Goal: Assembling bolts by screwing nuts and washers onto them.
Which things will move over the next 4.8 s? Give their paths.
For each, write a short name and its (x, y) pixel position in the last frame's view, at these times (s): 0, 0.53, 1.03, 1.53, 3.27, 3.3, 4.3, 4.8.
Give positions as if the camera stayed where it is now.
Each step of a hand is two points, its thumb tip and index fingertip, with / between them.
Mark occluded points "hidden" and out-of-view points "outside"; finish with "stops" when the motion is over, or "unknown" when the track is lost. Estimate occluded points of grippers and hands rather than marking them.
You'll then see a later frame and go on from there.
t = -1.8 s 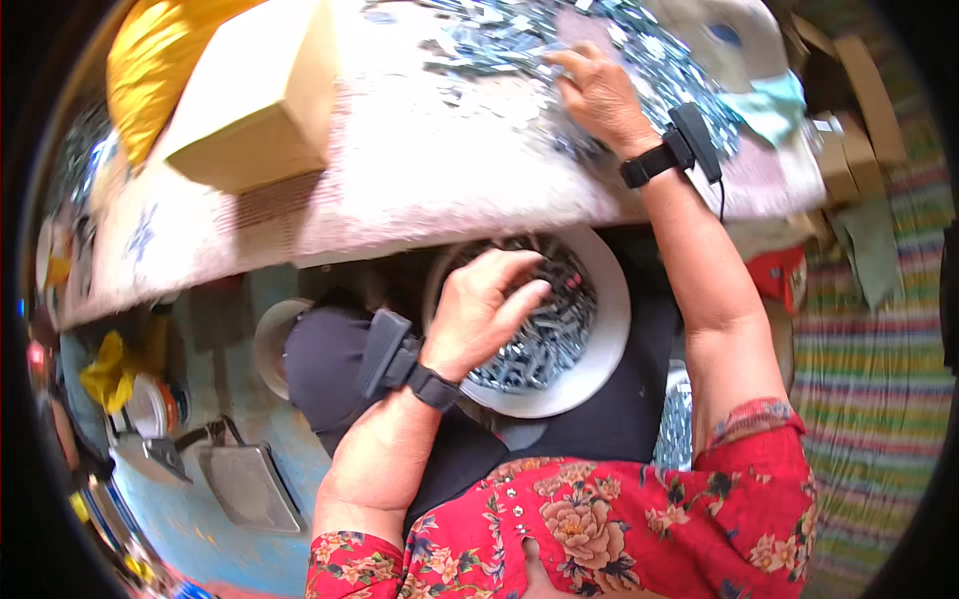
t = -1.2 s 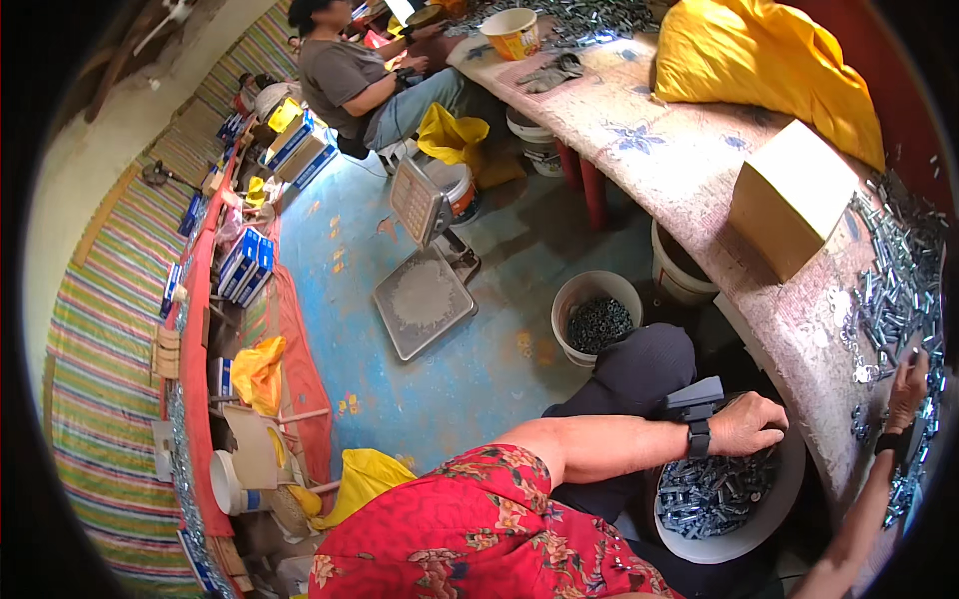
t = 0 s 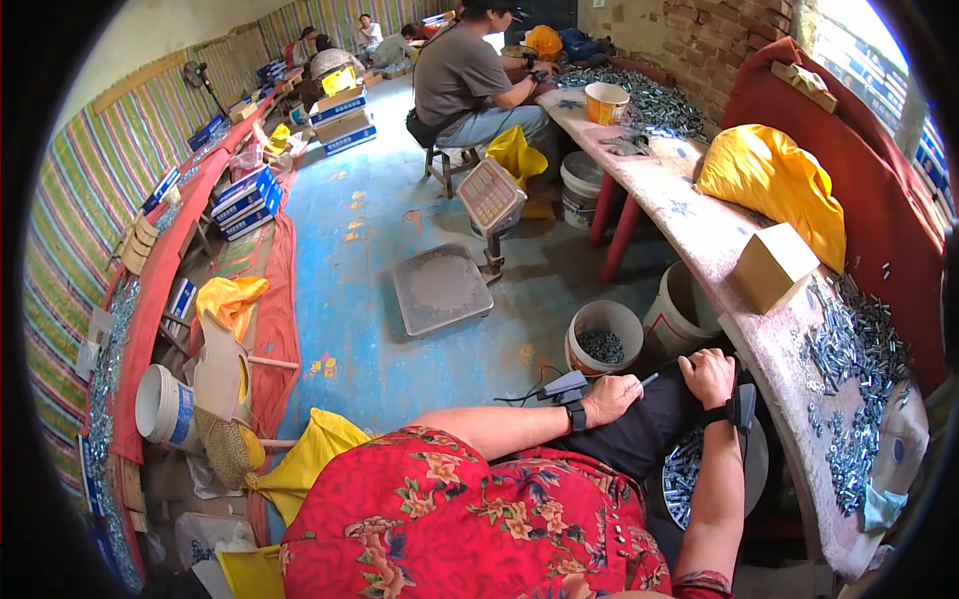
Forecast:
silver bolt: (646, 382) (645, 382) (643, 382) (643, 382) (559, 176) (547, 147) (794, 379) (794, 375)
left hand: (640, 386)/(637, 393) (637, 386)/(633, 391) (636, 387)/(631, 393) (634, 388)/(631, 393) (580, 223)/(582, 237) (561, 169)/(562, 185) (791, 381)/(792, 389) (791, 375)/(791, 385)
right hand: (681, 364)/(690, 366) (681, 356)/(686, 364) (682, 356)/(687, 362) (682, 356)/(687, 364) (684, 367)/(689, 374) (686, 368)/(690, 374) (812, 461)/(815, 456) (847, 476)/(853, 495)

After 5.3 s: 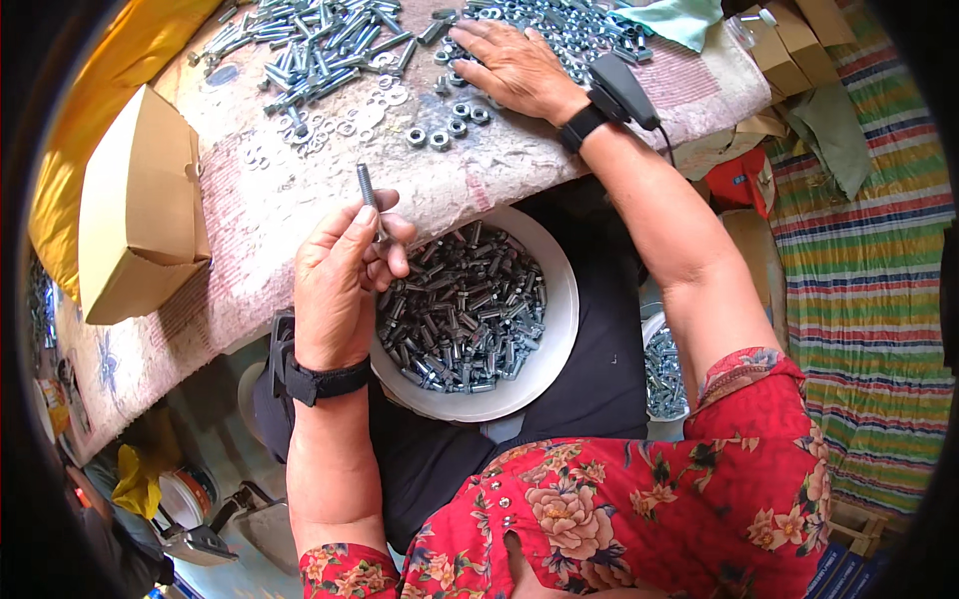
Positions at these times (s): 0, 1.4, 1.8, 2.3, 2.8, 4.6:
silver bolt: (369, 195) (342, 224) (375, 250) (274, 251) (243, 259) (410, 275)
metal sleeve: (432, 31) (395, 102) (376, 230) (285, 258) (256, 265) hidden
left hand: (367, 212)/(387, 196) (344, 251)/(363, 229) (378, 269)/(385, 243) (295, 270)/(300, 246) (261, 276)/(265, 247) (410, 287)/(405, 267)
right hand: (459, 70)/(455, 32) (416, 94)/(391, 79) (384, 222)/(369, 205) (275, 223)/(300, 209) (302, 130)/(313, 118) (422, 253)/(401, 262)

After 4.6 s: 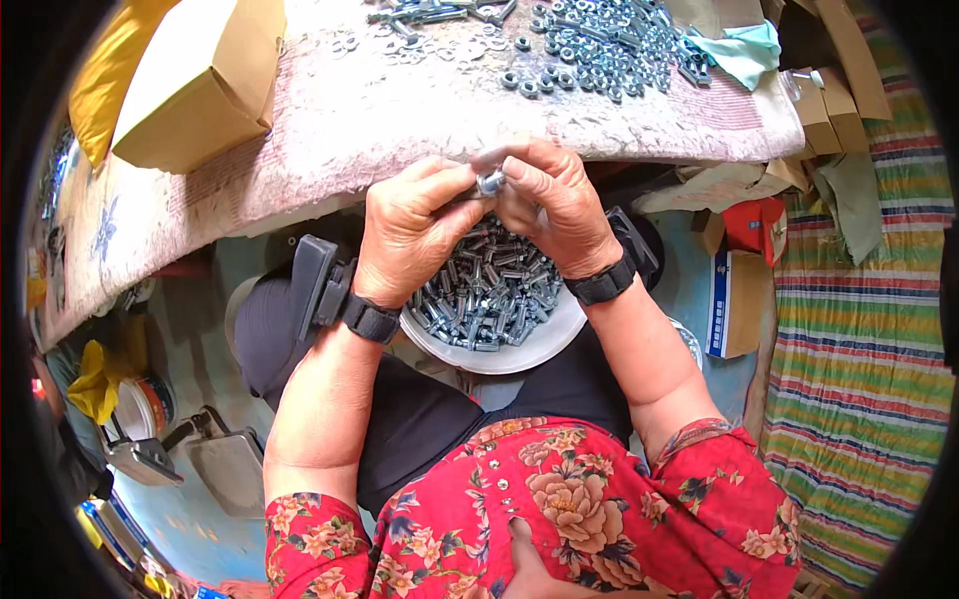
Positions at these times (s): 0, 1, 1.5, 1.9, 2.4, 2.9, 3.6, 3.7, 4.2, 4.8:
silver bolt: (485, 186) (462, 130) (494, 174) (484, 187) (470, 206) hidden hidden hidden hidden hidden
metal sleeve: hidden (459, 138) (461, 162) (463, 183) (466, 211) hidden hidden hidden hidden hidden
hex nut: (493, 181) (469, 114) (473, 143) (476, 167) (479, 198) hidden hidden hidden hidden hidden
metal sleeve: outside outside outside outside outside outside outside (526, 3) (534, 28) (548, 82)
left hand: (476, 202)/(479, 180) (455, 152)/(470, 142) (481, 191)/(481, 175) (456, 190)/(454, 166) (457, 229)/(473, 217) (496, 261)/(502, 215) (487, 193)/(484, 167) (489, 193)/(488, 168) (446, 143)/(459, 131) (411, 146)/(427, 131)
right hand: (509, 164)/(486, 167) (486, 116)/(466, 100) (521, 142)/(540, 142) (466, 219)/(472, 160) (483, 215)/(478, 196) (584, 156)/(598, 167) (567, 6)/outside (533, 5)/outside (527, 8)/(519, 6) (512, 93)/(522, 98)

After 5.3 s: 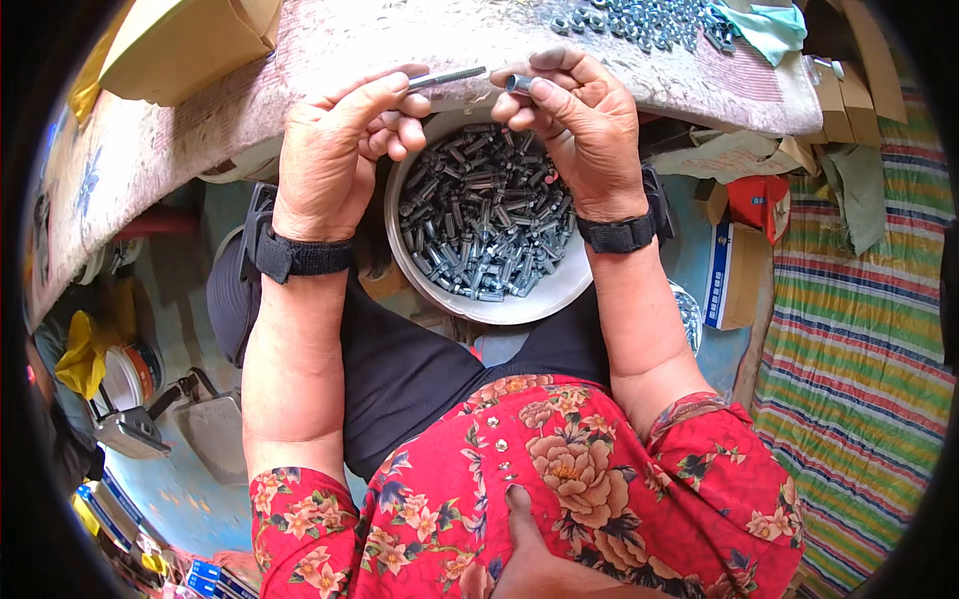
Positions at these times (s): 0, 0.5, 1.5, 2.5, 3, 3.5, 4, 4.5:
silver bolt: (442, 79) (453, 94) (407, 57) (376, 54) (362, 57) (370, 63) (399, 65) hidden
metal sleeve: (520, 84) (522, 85) (532, 41) (378, 69) (364, 73) (372, 78) (399, 80) hidden
left hand: (390, 82)/(414, 72) (410, 98)/(428, 81) (361, 68)/(384, 52) (384, 92)/(384, 45) (362, 82)/(376, 50) (370, 90)/(382, 60) (393, 93)/(406, 64) (430, 88)/(444, 66)
right hand: (541, 81)/(523, 58) (516, 98)/(537, 47) (549, 31)/(535, 26) outside outside outside outside outside

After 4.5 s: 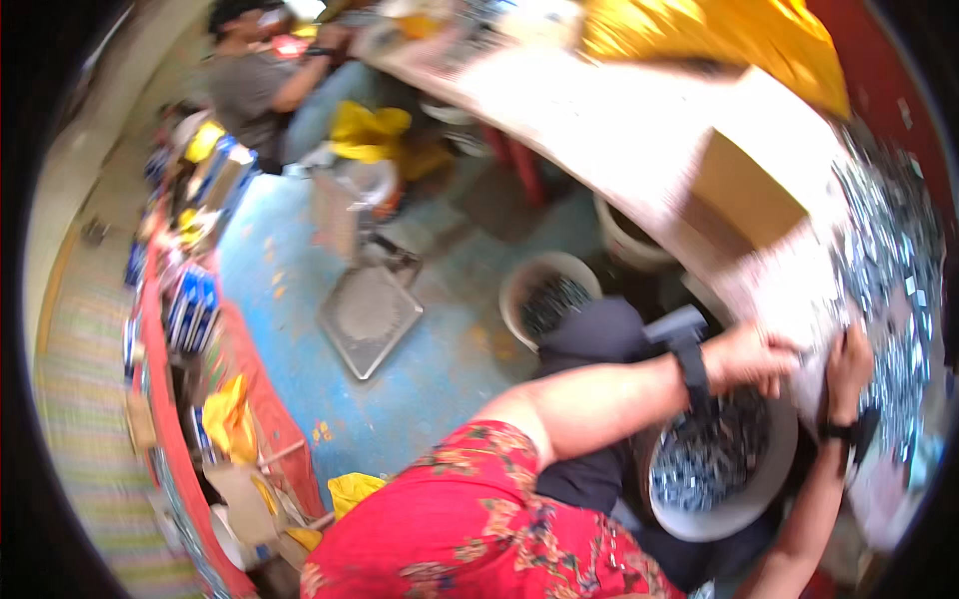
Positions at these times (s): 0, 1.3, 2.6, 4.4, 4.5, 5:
silver bolt: hidden (824, 386) (799, 428) hidden hidden hidden
left hand: (793, 364)/(801, 356) (812, 398)/(817, 389) (792, 430)/(797, 430) (802, 360)/(806, 358) (804, 356)/(808, 355) (793, 297)/(796, 290)
right hand: (844, 330)/(847, 334) (852, 375)/(854, 378) (813, 419)/(818, 429) (842, 289)/(848, 265) (843, 311)/(853, 286) (836, 265)/(841, 246)

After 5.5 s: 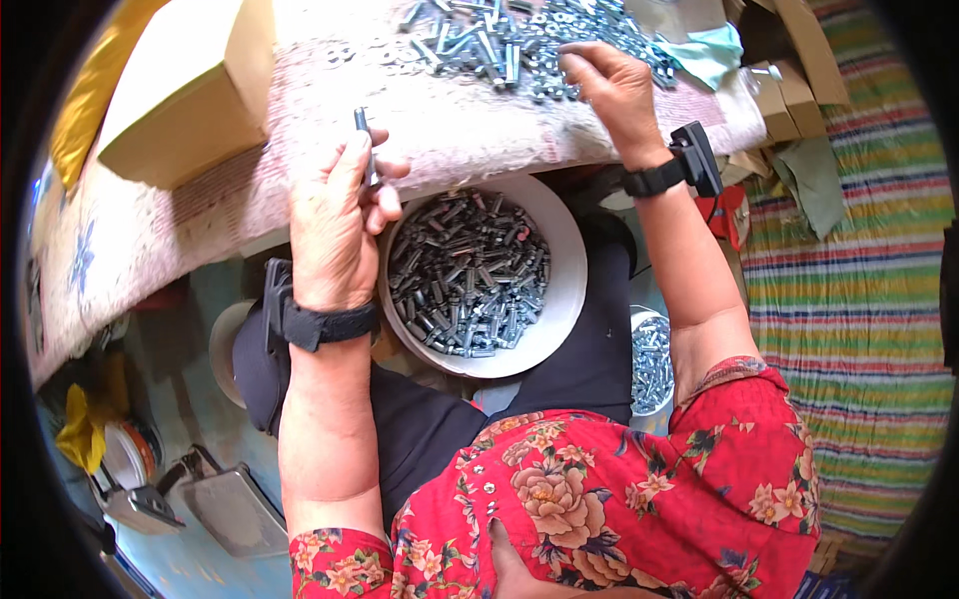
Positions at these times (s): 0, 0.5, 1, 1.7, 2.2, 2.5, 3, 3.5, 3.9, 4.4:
silver bolt: (364, 135) (449, 146) (470, 152) (438, 146) (372, 156) (352, 149) (321, 141) (334, 136) (346, 134) (341, 132)
metal sleeve: hidden (595, 47) (522, 117) (468, 111) (370, 149) (353, 141) (323, 146) (336, 142) (346, 140) (342, 137)
left hand: (359, 138)/(380, 134) (444, 159)/(461, 152) (464, 171)/(474, 161) (429, 171)/(438, 155) (393, 175)/(393, 156) (367, 159)/(372, 139) (324, 148)/(335, 131) (336, 149)/(349, 130) stops
right hand: (567, 62)/(561, 54) (589, 48)/(588, 36) (541, 127)/(543, 76) (470, 124)/(461, 104) (361, 137)/(386, 169) (395, 57)/(410, 49) (390, 68)/(404, 63) (361, 104)/(374, 93) (403, 62)/(407, 76) (402, 29)/(426, 35)

